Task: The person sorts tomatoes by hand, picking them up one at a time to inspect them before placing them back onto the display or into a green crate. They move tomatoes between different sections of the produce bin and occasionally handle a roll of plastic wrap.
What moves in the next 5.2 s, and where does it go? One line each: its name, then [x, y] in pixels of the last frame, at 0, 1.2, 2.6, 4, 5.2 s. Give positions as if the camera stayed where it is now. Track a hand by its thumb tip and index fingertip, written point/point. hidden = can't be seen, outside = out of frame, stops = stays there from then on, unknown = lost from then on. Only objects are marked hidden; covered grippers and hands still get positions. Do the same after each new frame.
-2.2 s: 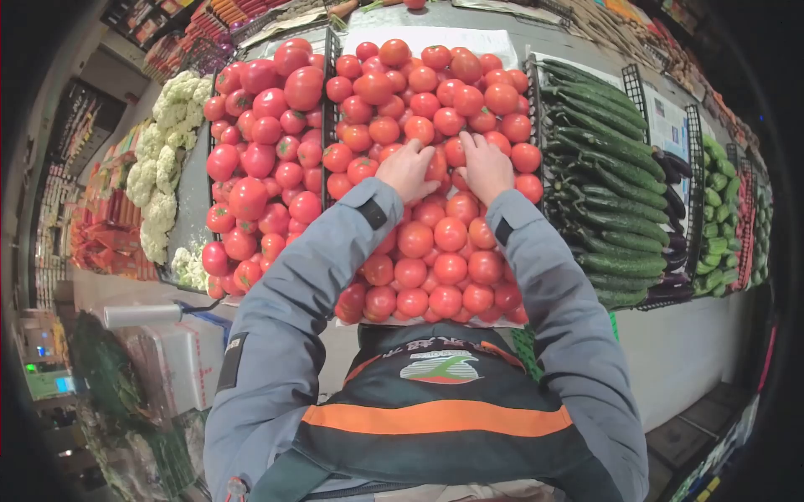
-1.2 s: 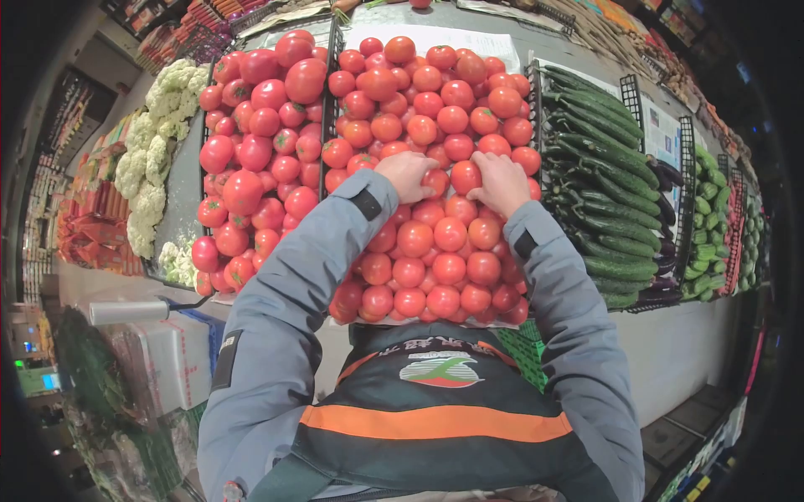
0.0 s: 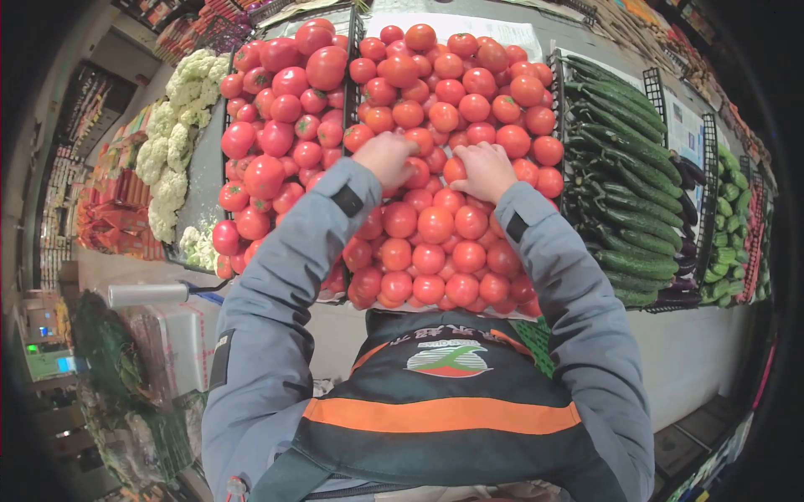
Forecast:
red tomato: [416, 173] [381, 196] stops
red tomato: [457, 169] [457, 172] [454, 168] [427, 166] [386, 187]
red tomato: hidden [391, 152] [415, 140] [374, 159] [302, 234]
left hand: [406, 153]/[407, 151] [383, 171]/[391, 147] [431, 153]/[397, 140] [377, 161]/[371, 145] [284, 231]/[297, 221]
right hand: [452, 185]/[460, 159] [452, 187]/[455, 156] [450, 181]/[462, 160] [425, 177]/[429, 154] [389, 175]/[382, 158]

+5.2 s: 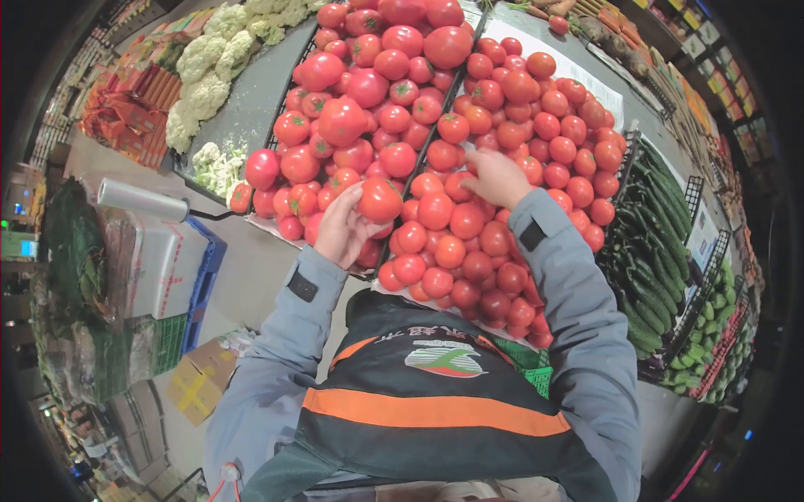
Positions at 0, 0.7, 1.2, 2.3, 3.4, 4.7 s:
red tomato: [460, 186] [459, 187] [459, 186] [459, 188] [494, 187] [474, 165]
red tomato: [379, 201] [375, 195] [379, 189] [397, 186] [479, 162] [448, 158]
left hand: [362, 191]/[375, 185] [358, 185]/[369, 176] [367, 178]/[373, 169] [387, 174]/[393, 166] [485, 173]/[488, 148] [441, 174]/[440, 149]
right hand: [472, 177]/[471, 158] [458, 195]/[455, 175] [457, 194]/[463, 172] [487, 220]/[480, 197] [491, 196]/[494, 177] [471, 177]/[482, 156]

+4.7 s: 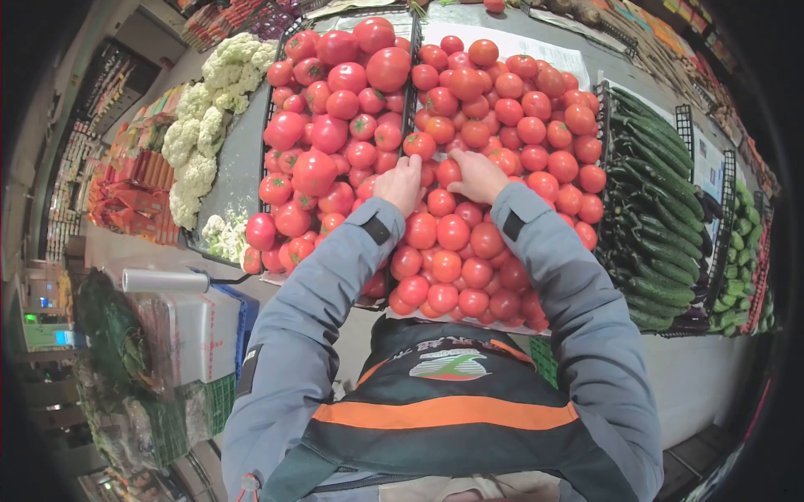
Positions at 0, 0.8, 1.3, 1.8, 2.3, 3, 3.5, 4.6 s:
red tomato: [422, 174] [429, 154] [428, 151] [384, 171] [333, 233] [322, 245] [402, 203] [487, 190]
red tomato: [420, 146] [420, 146] [420, 146] [370, 135] [308, 205] [298, 218] [374, 168] [412, 136]
red tomato: [466, 84] [466, 84] [459, 82] [440, 131] [414, 174] [451, 172] hidden [452, 175]
left hand: [421, 192]/[412, 169] [424, 166]/[418, 138] [426, 182]/[432, 137] [397, 171]/[374, 117] [334, 236]/[301, 190] [303, 249]/[292, 208] [394, 209]/[361, 155] [410, 153]/[402, 123]
right hand: [450, 186]/[455, 162] [449, 185]/[453, 161] [460, 101]/[459, 64] [437, 143]/[443, 110] [417, 193]/[413, 160] [448, 177]/[445, 159] [431, 159]/[429, 154] [496, 205]/[498, 183]

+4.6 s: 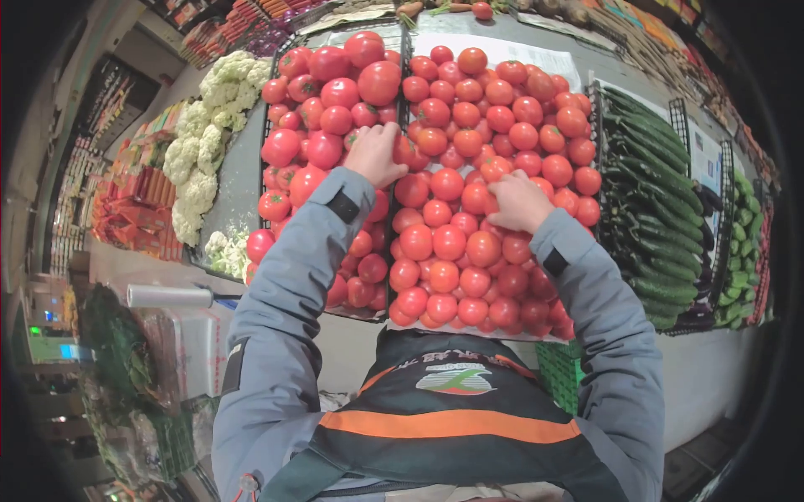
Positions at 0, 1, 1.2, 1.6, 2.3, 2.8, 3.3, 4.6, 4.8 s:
red tomato: [467, 143] [434, 141] [434, 139] [436, 146] stops
red tomato: hidden hidden hidden hidden [464, 146] [465, 150] [466, 154] [470, 161] [466, 163]
left hand: [400, 165]/[390, 136] [414, 169]/[405, 149] [415, 162]/[404, 148] [414, 161]/[400, 146] [423, 164]/[416, 127] [441, 157]/[428, 143] [442, 158]/[429, 140] [465, 166]/[463, 144] [422, 127]/[423, 115]
right hand: [488, 211]/[489, 189] [440, 152]/[440, 132] [440, 145]/[439, 129] [445, 149]/[447, 136] [470, 162]/[459, 132] [461, 159]/[475, 151] [486, 182]/[491, 157] [494, 171]/[502, 154] [496, 173]/[503, 153]

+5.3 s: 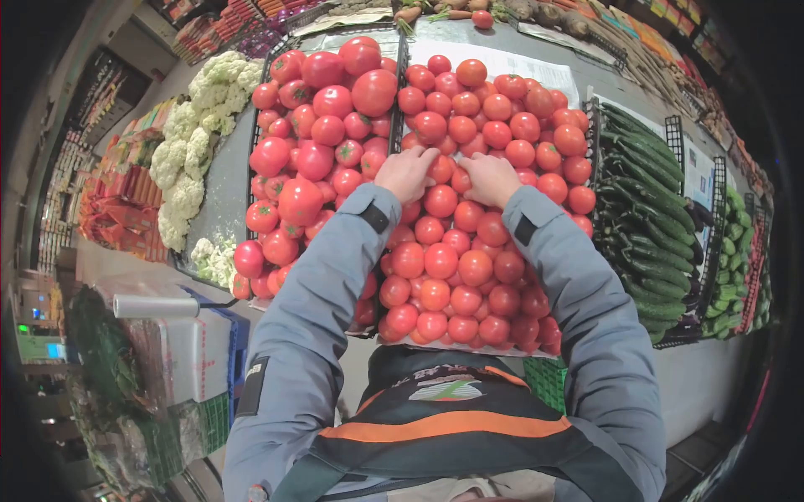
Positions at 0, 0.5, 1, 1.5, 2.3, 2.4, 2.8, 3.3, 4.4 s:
red tomato: [525, 127] [525, 127] [525, 127] [525, 127] [525, 127] [525, 127] [525, 134] [529, 133] [566, 188]
left hand: [431, 181]/[436, 157] [442, 143]/[436, 116] [413, 153]/[411, 126] [462, 142]/[460, 120] [446, 146]/[444, 129] [447, 144]/[445, 129] [493, 140]/[487, 127] [496, 164]/[503, 141] [513, 140]/[520, 115]
right hand: [468, 191]/[464, 166] [524, 156]/[529, 138] [519, 163]/[530, 142] [518, 165]/[528, 144] [465, 158]/[470, 139] [462, 158]/[469, 141] [522, 151]/[528, 132] [527, 142]/[539, 124] [587, 200]/[598, 196]

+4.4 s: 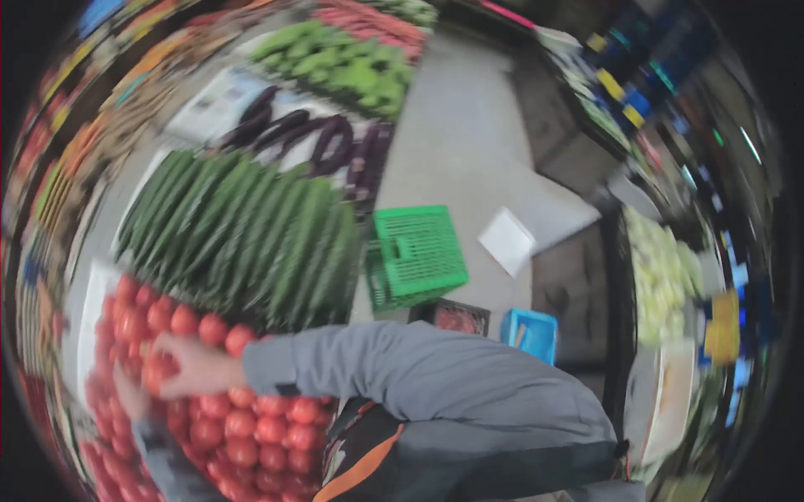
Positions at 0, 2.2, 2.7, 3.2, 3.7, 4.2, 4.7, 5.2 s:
red tomato: [160, 371] hidden hidden [358, 269] [267, 416] [279, 390] [285, 377] [293, 364]
left hand: [144, 354]/[126, 335] [469, 269]/[445, 261] unknown
right hand: [164, 364]/[165, 341] [438, 227]/[413, 215] unknown

